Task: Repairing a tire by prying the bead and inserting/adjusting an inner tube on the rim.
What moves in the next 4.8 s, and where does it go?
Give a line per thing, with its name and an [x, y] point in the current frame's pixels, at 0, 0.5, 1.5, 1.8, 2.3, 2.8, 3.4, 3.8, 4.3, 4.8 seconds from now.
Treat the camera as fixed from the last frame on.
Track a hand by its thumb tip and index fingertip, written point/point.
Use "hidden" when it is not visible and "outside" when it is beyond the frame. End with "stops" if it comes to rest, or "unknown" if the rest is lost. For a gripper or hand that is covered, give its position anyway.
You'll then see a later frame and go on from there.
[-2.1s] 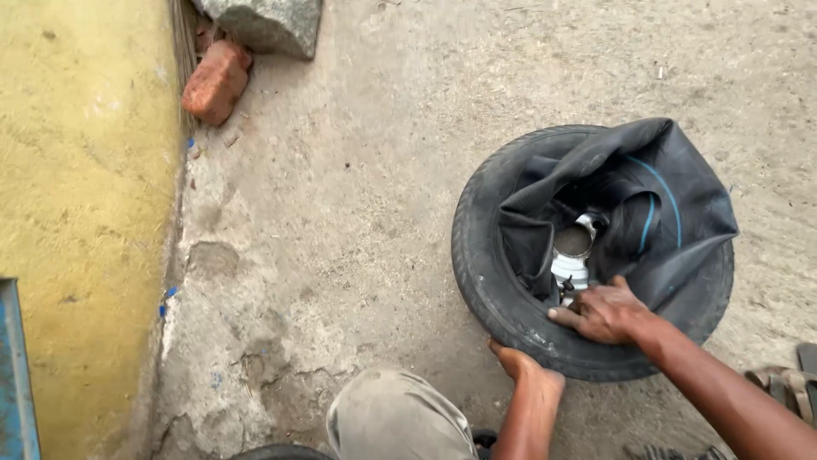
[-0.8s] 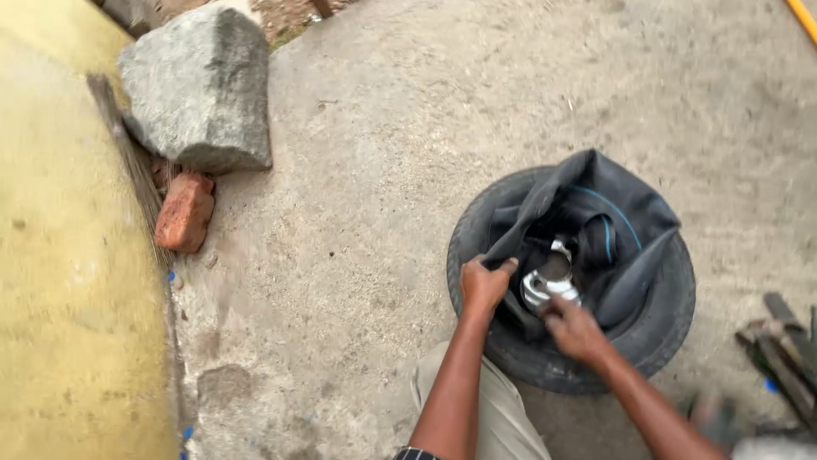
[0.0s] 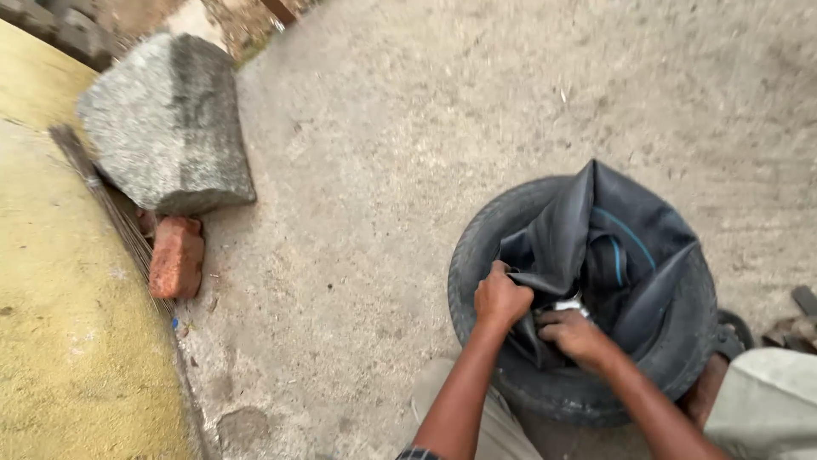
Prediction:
black inner tube with blue stripe: [600, 252] [604, 259] [615, 268] [617, 265] [614, 265] [612, 262] [619, 263] [609, 272] [606, 281] [595, 260]
left hand: [527, 290]/[507, 271] [529, 320]/[535, 289] [450, 336]/[478, 334] [455, 337]/[476, 337] [455, 334]/[471, 336] [454, 335]/[468, 338] [459, 333]/[469, 337] [451, 336]/[470, 333] [449, 337]/[468, 340] [564, 290]/[523, 253]
right hand: [543, 333]/[532, 327] [536, 332]/[532, 316] [538, 341]/[561, 312] [541, 344]/[570, 336] [543, 347]/[571, 337] [547, 349]/[562, 328] [541, 345]/[547, 339] [530, 346]/[546, 337] [540, 359]/[542, 364] [540, 317]/[532, 306]

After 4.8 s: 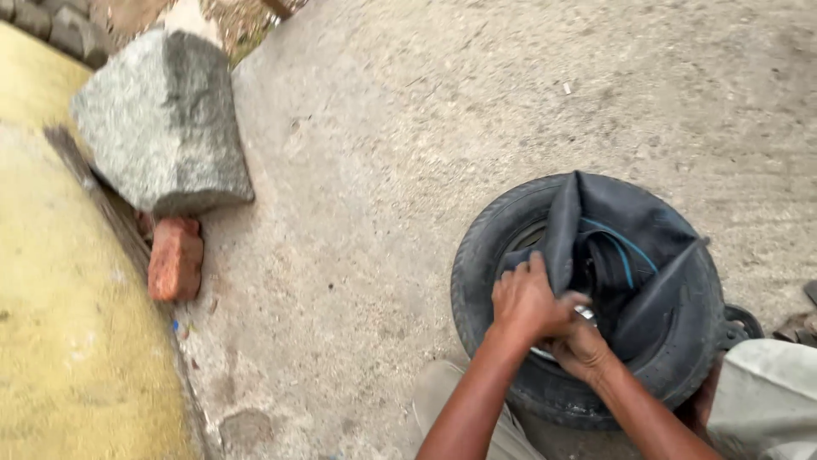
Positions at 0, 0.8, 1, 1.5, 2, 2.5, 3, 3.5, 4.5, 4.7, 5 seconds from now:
black tire on silver rim: [587, 300] [587, 300] [587, 300] [605, 300] [600, 300] [599, 302] [574, 311] stops
black inner tube with blue stripe: [606, 262] [617, 274] [608, 273] [630, 270] [617, 268] [611, 270] [587, 262] [579, 262] [580, 270] [575, 268] [572, 267]
left hand: [576, 298]/[531, 257] [579, 277]/[555, 247] [507, 267]/[475, 243] [474, 313]/[462, 307] [472, 314]/[463, 312] [468, 313]/[463, 311] [509, 329]/[496, 318] [568, 275]/[553, 278] [623, 329]/[626, 312] [629, 334]/[626, 302] [640, 338]/[619, 298]
right hand: [548, 319]/[539, 307] [526, 321]/[543, 296] [526, 315]/[546, 297] [522, 312]/[520, 308] [522, 318]/[517, 309] [524, 302]/[522, 308] [619, 251]/[637, 252] [643, 309]/[649, 279] [643, 315]/[627, 284] [630, 305]/[617, 274] [624, 302]/[616, 262]

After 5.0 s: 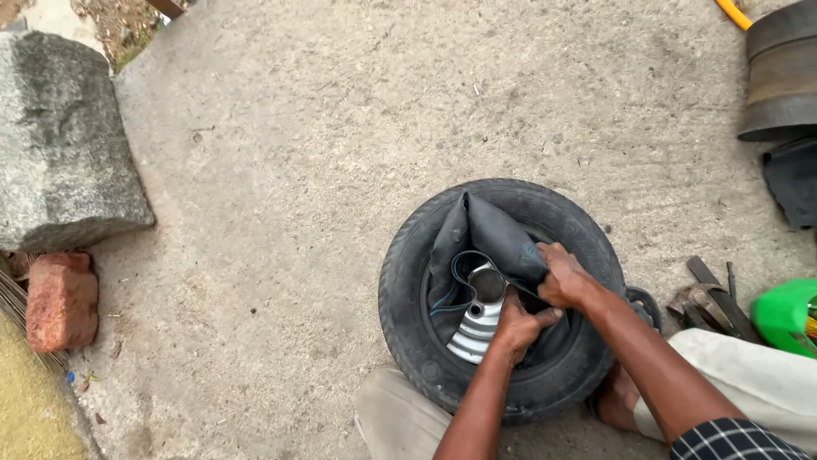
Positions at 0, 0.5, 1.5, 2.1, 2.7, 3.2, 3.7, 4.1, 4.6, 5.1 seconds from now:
black tire on silver rim: [503, 300] [503, 300] [509, 299] [503, 299] [499, 306] [493, 312] [493, 312] [504, 310] [492, 316] [489, 311]
black inner tube with blue stripe: [495, 253] [497, 252] [503, 246] [494, 245] [490, 250] [480, 262] [476, 269] [484, 264] [475, 268] [469, 264]
left hand: [561, 312]/[539, 277] [559, 298]/[523, 279] [565, 323]/[531, 280] [559, 321]/[536, 294] [533, 291]/[520, 266] [535, 284]/[519, 261] [539, 287]/[522, 280] [547, 285]/[525, 280] [546, 281]/[532, 283] [538, 289]/[545, 289]
right hand: [544, 279]/[534, 242] [637, 265]/[606, 278] [627, 258]/[615, 264] [619, 251]/[610, 261] [585, 252]/[602, 233] [522, 265]/[526, 249] [512, 268]/[512, 245] [584, 236]/[584, 240] [572, 249]/[577, 245] [566, 242]/[584, 234]

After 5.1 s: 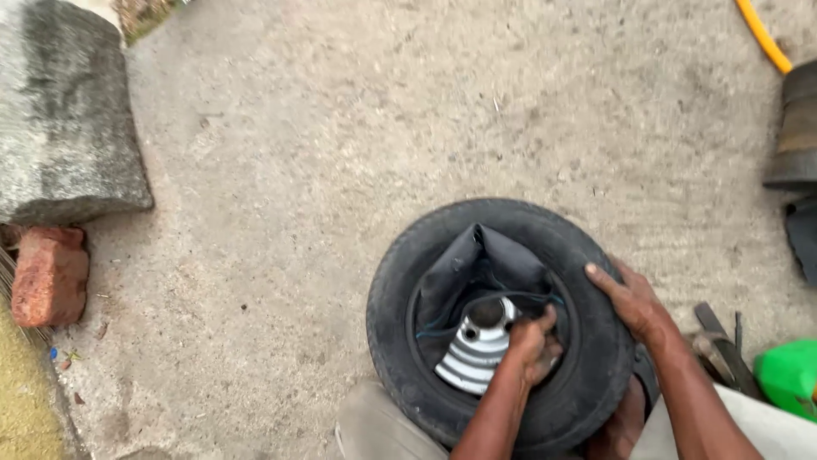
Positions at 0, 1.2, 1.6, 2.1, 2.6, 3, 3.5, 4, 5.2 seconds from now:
black tire on silver rim: [502, 327] [516, 321] [516, 321] [516, 321] [516, 321] [512, 318] [521, 311] [519, 312] [525, 299]
black inner tube with blue stripe: [485, 275] [495, 269] [504, 275] [509, 273] [503, 261] [502, 265] [518, 256] [505, 256] [512, 256]
left hand: [554, 310]/[561, 309] [479, 319]/[448, 290] [473, 275]/[467, 260] [484, 275]/[487, 262] [463, 279]/[464, 258] [370, 290]/[373, 299] [393, 292]/[381, 305] [385, 306]/[389, 308] [393, 301]/[387, 305]
right hand: [590, 266]/[609, 259] [558, 295]/[569, 291] [497, 305]/[500, 285] [493, 294]/[485, 277] [453, 307]/[460, 292] [447, 302]/[460, 309] [453, 280]/[446, 280] [452, 288]/[445, 291] [454, 286]/[426, 294]

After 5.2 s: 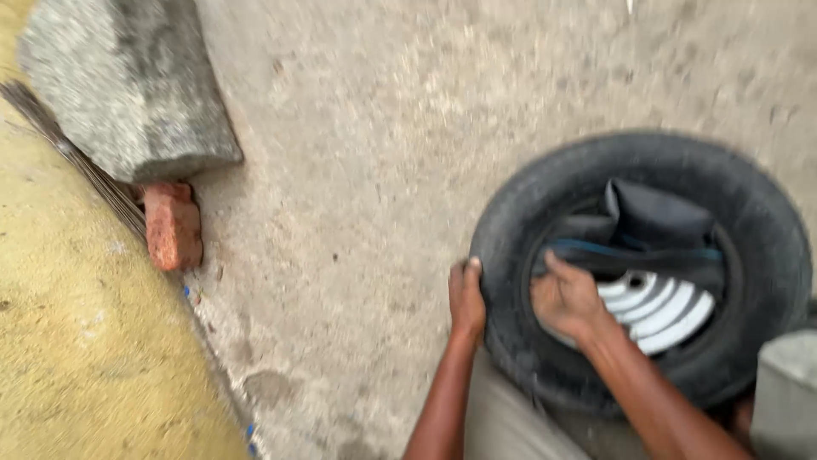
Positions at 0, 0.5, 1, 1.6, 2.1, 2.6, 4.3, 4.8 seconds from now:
black tire on silver rim: [638, 275] [642, 304] [626, 313] [636, 345] [650, 274] stops
black inner tube with blue stripe: [638, 239] [642, 270] stops
black rectangular rubber sheet: hidden hidden hidden outside outside outside hidden [621, 123]
left hand: [473, 268]/[466, 266] [480, 270]/[470, 263] [494, 297]/[475, 288] [520, 289]/[475, 272] [615, 274]/[580, 233] [265, 232]/[247, 233] [520, 203]/[496, 182] [603, 187]/[576, 157]
right hand: [547, 255]/[511, 260] [550, 299]/[548, 312] [576, 353]/[561, 332] outside outside outside unknown

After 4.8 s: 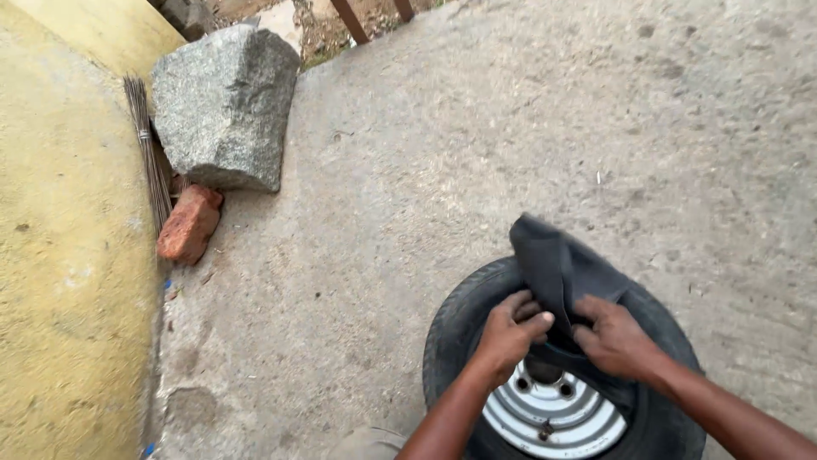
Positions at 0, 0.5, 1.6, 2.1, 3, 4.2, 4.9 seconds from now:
black rectangular rubber sheet: [562, 271] [589, 275] [596, 272] [616, 293] [601, 286] [559, 331] [560, 330]
left hand: [551, 314]/[540, 294] [537, 313]/[537, 300] [483, 291]/[486, 294] [450, 299]/[455, 294] [449, 282]/[455, 268] [428, 344]/[443, 343] [436, 349]/[452, 348]
right hand: [577, 329]/[566, 310] [547, 314]/[539, 299] [698, 255]/[713, 257] [755, 268]/[749, 271] [713, 252]/[707, 250] [685, 360]/[671, 355] [699, 350]/[674, 342]

